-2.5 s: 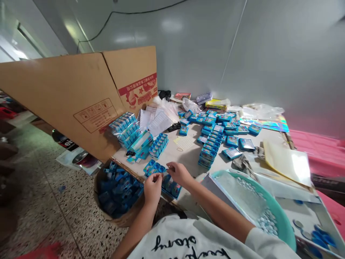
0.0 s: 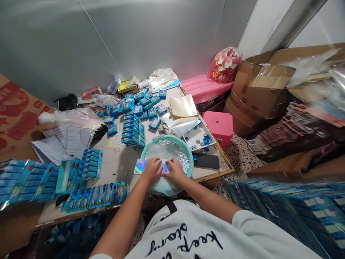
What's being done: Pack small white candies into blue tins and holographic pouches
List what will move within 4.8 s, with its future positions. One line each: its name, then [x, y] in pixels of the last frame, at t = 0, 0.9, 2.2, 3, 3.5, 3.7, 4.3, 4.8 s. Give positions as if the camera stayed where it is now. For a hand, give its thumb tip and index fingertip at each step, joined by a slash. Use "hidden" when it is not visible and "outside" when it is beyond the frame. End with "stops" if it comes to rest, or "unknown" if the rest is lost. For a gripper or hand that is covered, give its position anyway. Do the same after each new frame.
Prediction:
holographic sticker sheet: [154, 169] [154, 168] [161, 164] [161, 164] hidden hidden hidden hidden
left hand: [162, 167]/[164, 160] [161, 168]/[159, 171] [61, 223]/[61, 208] [55, 213]/[45, 215] [58, 212]/[46, 214] [55, 213]/[51, 210] [65, 211]/[61, 208] [78, 204]/[64, 202]
right hand: [162, 174]/[165, 164] [161, 175]/[165, 164] [90, 225]/[87, 195] [64, 203]/[71, 201] [67, 199]/[68, 190] [61, 202]/[66, 193] [64, 203]/[68, 195] [81, 192]/[79, 191]

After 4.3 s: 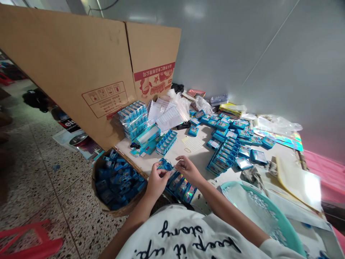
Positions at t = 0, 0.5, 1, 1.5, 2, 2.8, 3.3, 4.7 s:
left hand: [170, 171]/[163, 163] [171, 171]/[163, 159] [170, 173]/[162, 160] [160, 162]/[156, 157] [161, 159]/[162, 160] [163, 167]/[163, 171] [163, 168]/[158, 169] [250, 237]/[248, 234]
right hand: [175, 166]/[176, 161] [177, 164]/[174, 161] [175, 167]/[174, 165] [172, 163]/[171, 163] [166, 165]/[166, 155] [170, 160]/[168, 160] [170, 165]/[168, 164] [261, 234]/[262, 231]

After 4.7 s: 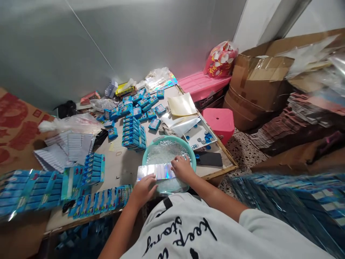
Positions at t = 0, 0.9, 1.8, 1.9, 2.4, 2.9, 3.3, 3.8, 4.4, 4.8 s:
holographic sticker sheet: [156, 171] [143, 180] [143, 180] [143, 180] [143, 180] [143, 180] [152, 174] [160, 175] [159, 178] [160, 179]
left hand: [156, 185]/[157, 183] [44, 226]/[55, 223] [62, 216]/[65, 214] [64, 216]/[66, 214] [73, 213]/[70, 216] [60, 229]/[55, 232] [135, 176]/[141, 173] [164, 172]/[167, 168] stops
right hand: [172, 168]/[172, 165] [49, 220]/[47, 213] [70, 201]/[67, 200] [71, 201]/[68, 200] [84, 200]/[84, 199] [138, 160]/[136, 157] [165, 171]/[166, 162] [166, 172]/[169, 167] stops

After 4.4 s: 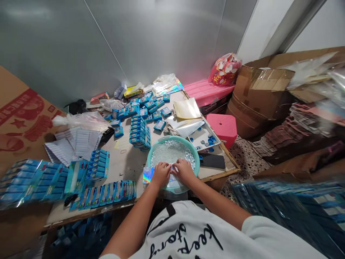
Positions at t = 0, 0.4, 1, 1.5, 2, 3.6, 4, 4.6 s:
holographic sticker sheet: [163, 175] [164, 176] [165, 178] [158, 179] [140, 182] [140, 182] [140, 182] hidden
row of blue tins: [105, 194] [105, 194] [105, 194] [113, 194] [120, 188] hidden [121, 192] [121, 192]
row of blue tins: [137, 131] [137, 131] [137, 131] [137, 131] [137, 131] [135, 129] [106, 141] [86, 193]
left hand: [170, 170]/[172, 166] [169, 170]/[171, 167] [168, 172]/[167, 173] [80, 199]/[81, 198] [82, 200]/[90, 194] [127, 129]/[135, 133] unknown
right hand: [171, 170]/[174, 168] [172, 171]/[174, 167] [174, 168]/[174, 169] [144, 180]/[144, 178] unknown

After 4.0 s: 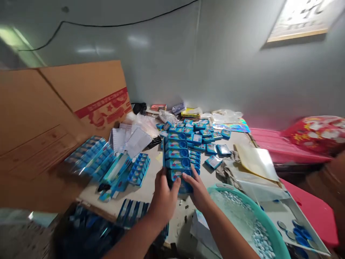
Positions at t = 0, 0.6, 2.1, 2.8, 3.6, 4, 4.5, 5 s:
holographic sticker sheet: [204, 232] hidden [228, 242] [230, 250] [225, 240] stops
row of blue tins: [177, 160] [140, 206] [133, 205] stops
right hand: [184, 173]/[185, 160] [153, 214]/[142, 201] [246, 248]/[241, 241] [245, 252]/[241, 239] [243, 250]/[240, 239] [246, 247]/[241, 242] [246, 245]/[239, 241] [246, 244]/[240, 239]

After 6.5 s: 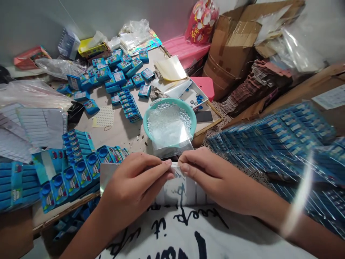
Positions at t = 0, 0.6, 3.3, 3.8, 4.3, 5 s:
holographic sticker sheet: [162, 184] [152, 183] hidden hidden hidden [141, 136]
small holographic sticker: hidden hidden hidden hidden [29, 233] [87, 162]
left hand: [166, 175]/[174, 166] [163, 211]/[165, 208] unknown

